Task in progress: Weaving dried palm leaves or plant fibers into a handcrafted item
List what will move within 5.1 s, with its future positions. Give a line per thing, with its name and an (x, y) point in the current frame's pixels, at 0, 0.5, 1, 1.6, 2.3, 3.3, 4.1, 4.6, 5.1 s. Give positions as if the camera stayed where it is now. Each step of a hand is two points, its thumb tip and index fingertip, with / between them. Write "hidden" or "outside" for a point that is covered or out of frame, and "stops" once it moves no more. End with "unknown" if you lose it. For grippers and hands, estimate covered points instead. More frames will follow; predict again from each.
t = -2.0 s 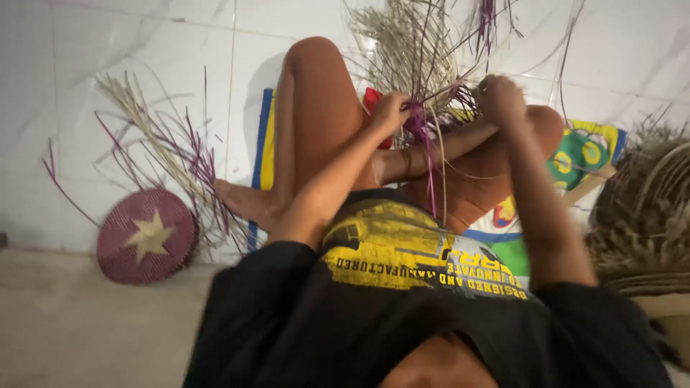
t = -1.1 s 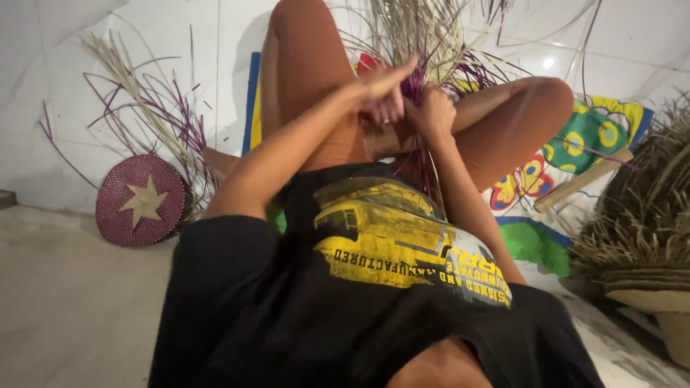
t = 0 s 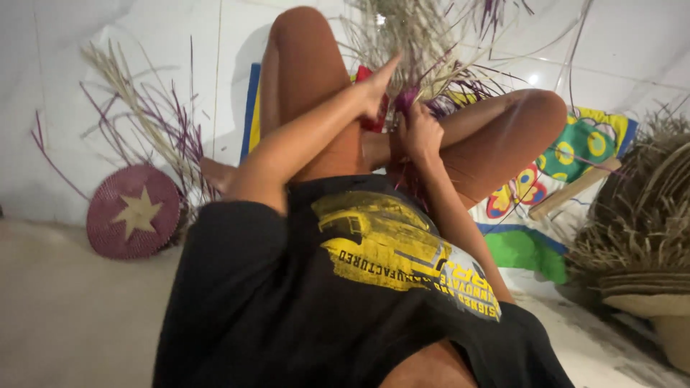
purple and cream fiber weaving: (408, 101) (411, 97) (403, 87) (408, 66) (399, 72) (407, 86) (403, 89) (400, 89) (403, 82)
single cream fiber strand: hidden hidden hidden hidden hidden (386, 77) (332, 67) stops
left hand: (400, 46)/(389, 84) (394, 92)/(401, 74) (416, 63)/(404, 80) (417, 72)/(410, 74) (409, 72)/(402, 73) (383, 86)/(382, 74) (394, 76)/(390, 71) (390, 74)/(390, 70) (389, 71)/(390, 66)
right hand: (401, 118)/(412, 112) (403, 116)/(417, 107) (412, 80)/(412, 83) (427, 46)/(436, 35) (414, 64)/(413, 60) (426, 81)/(431, 76) (413, 77)/(412, 84) (400, 75)/(403, 91) (432, 59)/(422, 69)

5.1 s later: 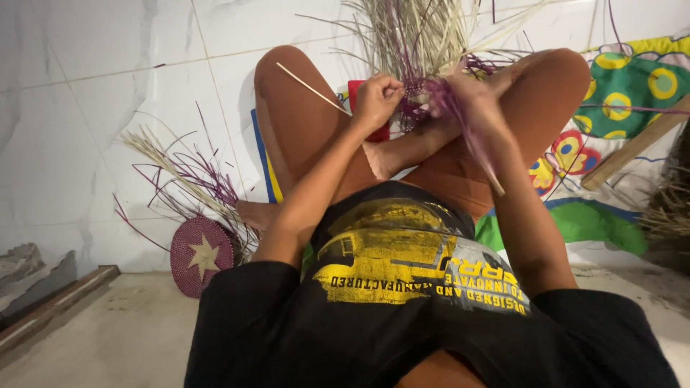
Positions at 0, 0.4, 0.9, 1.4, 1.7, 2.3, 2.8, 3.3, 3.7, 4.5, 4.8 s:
left hand: (402, 94)/(401, 89) (401, 93)/(399, 96) (399, 92)/(398, 95) (399, 93)/(399, 94) (404, 93)/(402, 94) (406, 93)/(406, 93) (407, 88)/(410, 88) (408, 92)/(410, 89) (410, 88)/(407, 88) (407, 83)/(405, 83) (406, 79)/(405, 82)
right hand: (436, 82)/(429, 93) (448, 59)/(440, 58) (410, 96)/(405, 87) (408, 88)/(418, 82) (404, 108)/(406, 104) (414, 84)/(413, 78) (426, 90)/(419, 88) (413, 83)/(416, 78) (408, 99)/(409, 94) (415, 79)/(412, 71) (411, 89)/(414, 85)

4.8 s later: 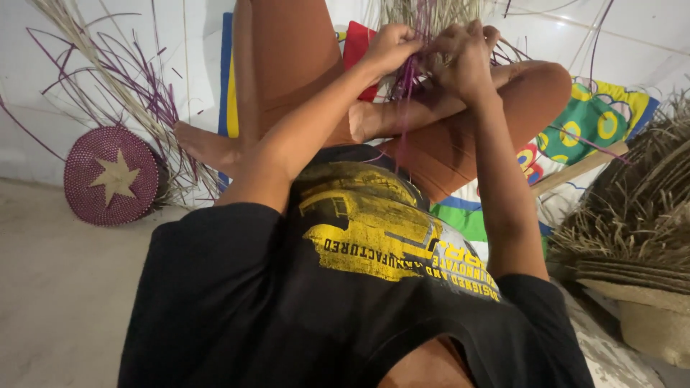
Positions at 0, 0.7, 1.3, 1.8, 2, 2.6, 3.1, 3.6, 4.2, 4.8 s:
left hand: (418, 45)/(415, 48) (424, 68)/(417, 56) (420, 67)/(423, 57) (423, 66)/(422, 58) (423, 66)/(418, 60) (420, 49)/(414, 53) (420, 48)/(417, 51) (421, 49)/(423, 50) (427, 63)/(422, 57) (418, 60)/(417, 60)
right hand: (425, 58)/(430, 54) (430, 35)/(439, 23) (434, 31)/(440, 25) (428, 33)/(439, 23) (429, 33)/(439, 32) (436, 40)/(448, 39) (436, 47)/(443, 45) (436, 54)/(441, 51) (439, 42)/(450, 36) (432, 36)/(443, 33)

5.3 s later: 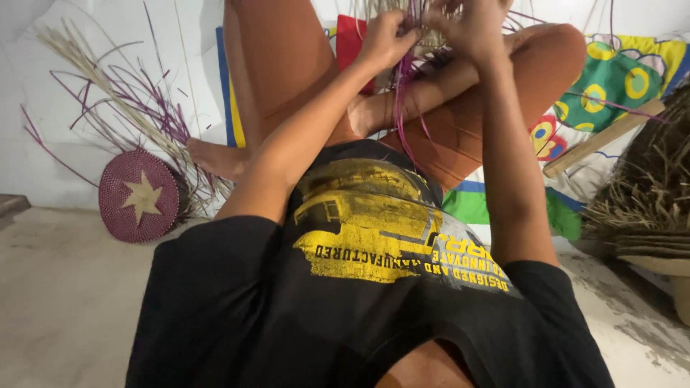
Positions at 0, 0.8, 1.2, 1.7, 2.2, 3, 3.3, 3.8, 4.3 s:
purple and cream fiber weaving: (415, 47) (418, 43) (418, 44) (419, 46) (419, 44) (417, 31) (420, 40) (429, 39) (422, 50)
left hand: (417, 31)/(408, 28) (419, 33)/(417, 33) (418, 33)/(420, 30) (419, 34)/(418, 31) (420, 33)/(411, 36) (420, 24)/(416, 25) (423, 38)/(420, 34) (433, 42)/(427, 37) (437, 45)/(425, 45)

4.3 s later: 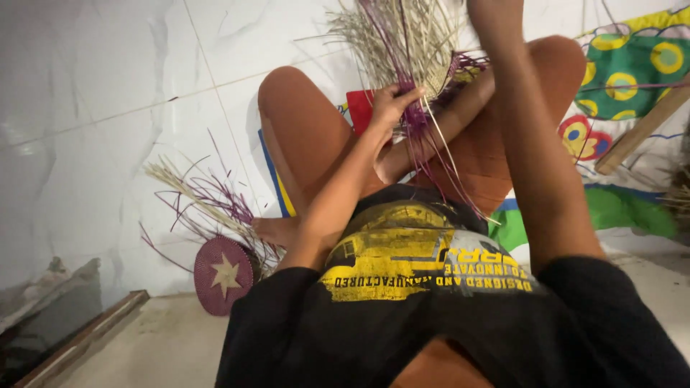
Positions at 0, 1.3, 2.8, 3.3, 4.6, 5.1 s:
purple and cream fiber weaving: (414, 97) (437, 110) (437, 90) (439, 92) (431, 96) (433, 95)
single cream fiber strand: hidden (388, 121) (367, 128) (363, 127) hidden hidden
left hand: (425, 90)/(416, 91) (409, 122)/(410, 116) (426, 92)/(424, 96) (425, 90)/(423, 97) (425, 89)/(424, 90) (428, 91)/(425, 90)
right hand: (444, 7)/outside (450, 86)/(452, 87) (428, 92)/(428, 87) (433, 92)/(432, 83) (434, 95)/(427, 96) (429, 93)/(431, 89)

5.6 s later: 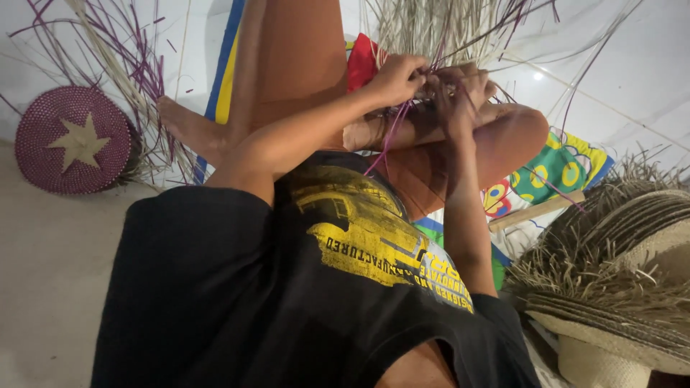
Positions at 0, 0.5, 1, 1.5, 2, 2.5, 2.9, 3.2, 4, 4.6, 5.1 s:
left hand: (422, 79)/(421, 78) (422, 82)/(418, 79) (425, 82)/(421, 81) (426, 83)/(420, 80) (426, 80)/(422, 77) (431, 83)/(425, 80) (430, 77)/(420, 78) (432, 83)/(422, 84) (435, 82)/(432, 73) (439, 72)/(424, 75) (427, 68)/(418, 68)
right hand: (431, 79)/(436, 75) (438, 79)/(437, 76) (439, 82)/(437, 79) (440, 88)/(438, 84) (438, 87)/(442, 82) (446, 89)/(447, 77) (438, 91)/(443, 89) (436, 96)/(435, 94) (445, 89)/(445, 80) (407, 94)/(403, 78) (439, 90)/(432, 95)

